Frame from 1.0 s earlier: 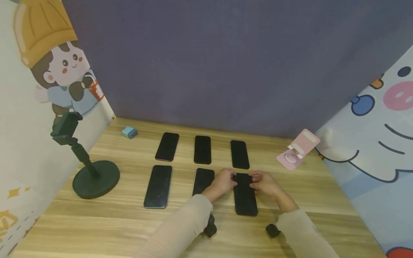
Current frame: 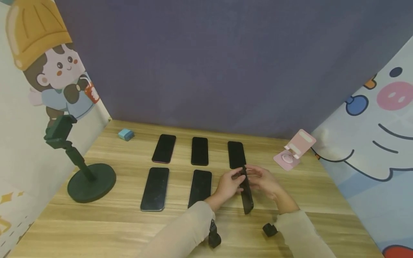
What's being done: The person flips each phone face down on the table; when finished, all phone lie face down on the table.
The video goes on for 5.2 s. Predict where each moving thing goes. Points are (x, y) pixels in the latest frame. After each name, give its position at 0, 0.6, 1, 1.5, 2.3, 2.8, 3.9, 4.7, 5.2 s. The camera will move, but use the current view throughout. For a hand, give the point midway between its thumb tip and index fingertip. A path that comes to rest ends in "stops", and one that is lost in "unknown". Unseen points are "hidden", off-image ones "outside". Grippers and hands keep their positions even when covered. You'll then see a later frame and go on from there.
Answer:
left hand: (247, 173) (238, 177) (235, 179) (227, 175) (197, 178) (198, 177) (206, 169) (195, 175) (194, 176)
right hand: (249, 173) (246, 181) (247, 183) (238, 176) (210, 179) (211, 175) (208, 172) (207, 178) (206, 178)

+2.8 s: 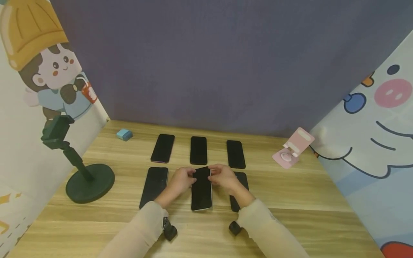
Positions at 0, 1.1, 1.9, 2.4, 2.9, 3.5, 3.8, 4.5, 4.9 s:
left hand: (197, 177) (205, 168) (194, 174) (193, 175) (176, 170) (150, 175) (151, 176) (157, 174) (162, 170)
right hand: (209, 174) (207, 171) (206, 177) (205, 177) (192, 175) (166, 177) (164, 177) (166, 172) (166, 169)

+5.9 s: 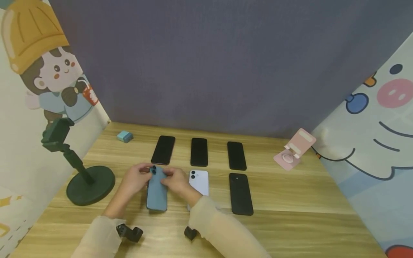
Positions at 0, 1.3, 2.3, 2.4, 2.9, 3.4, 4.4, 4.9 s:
left hand: (151, 171) (153, 173) (235, 162) (235, 162) (234, 164) (235, 164) (242, 155) (235, 160)
right hand: (161, 177) (165, 177) (246, 163) (245, 163) (246, 164) (248, 158) (243, 156) (242, 163)

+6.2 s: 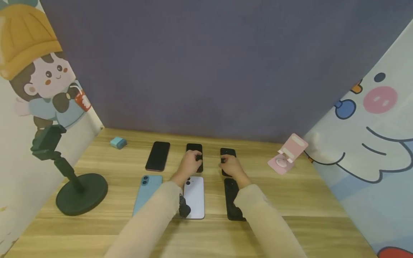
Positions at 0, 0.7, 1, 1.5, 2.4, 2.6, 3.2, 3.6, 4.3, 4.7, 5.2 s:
left hand: (203, 158) (190, 164) (190, 164) (192, 164) (198, 156) (198, 155) (192, 161) (191, 164) (189, 164) (162, 156) (153, 161)
right hand: (221, 161) (202, 164) (201, 164) (202, 162) (202, 157) (201, 157) (201, 164) (201, 166) (200, 165) (175, 161) (166, 163)

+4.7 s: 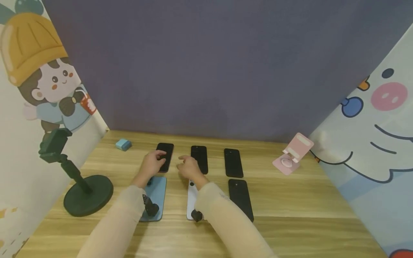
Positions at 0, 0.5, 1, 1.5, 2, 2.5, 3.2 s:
left hand: (166, 157) (157, 163) (157, 163) (158, 162) (165, 158) (166, 154) (161, 153)
right hand: (179, 162) (170, 164) (168, 165) (166, 161) (169, 160) (167, 156) (164, 159)

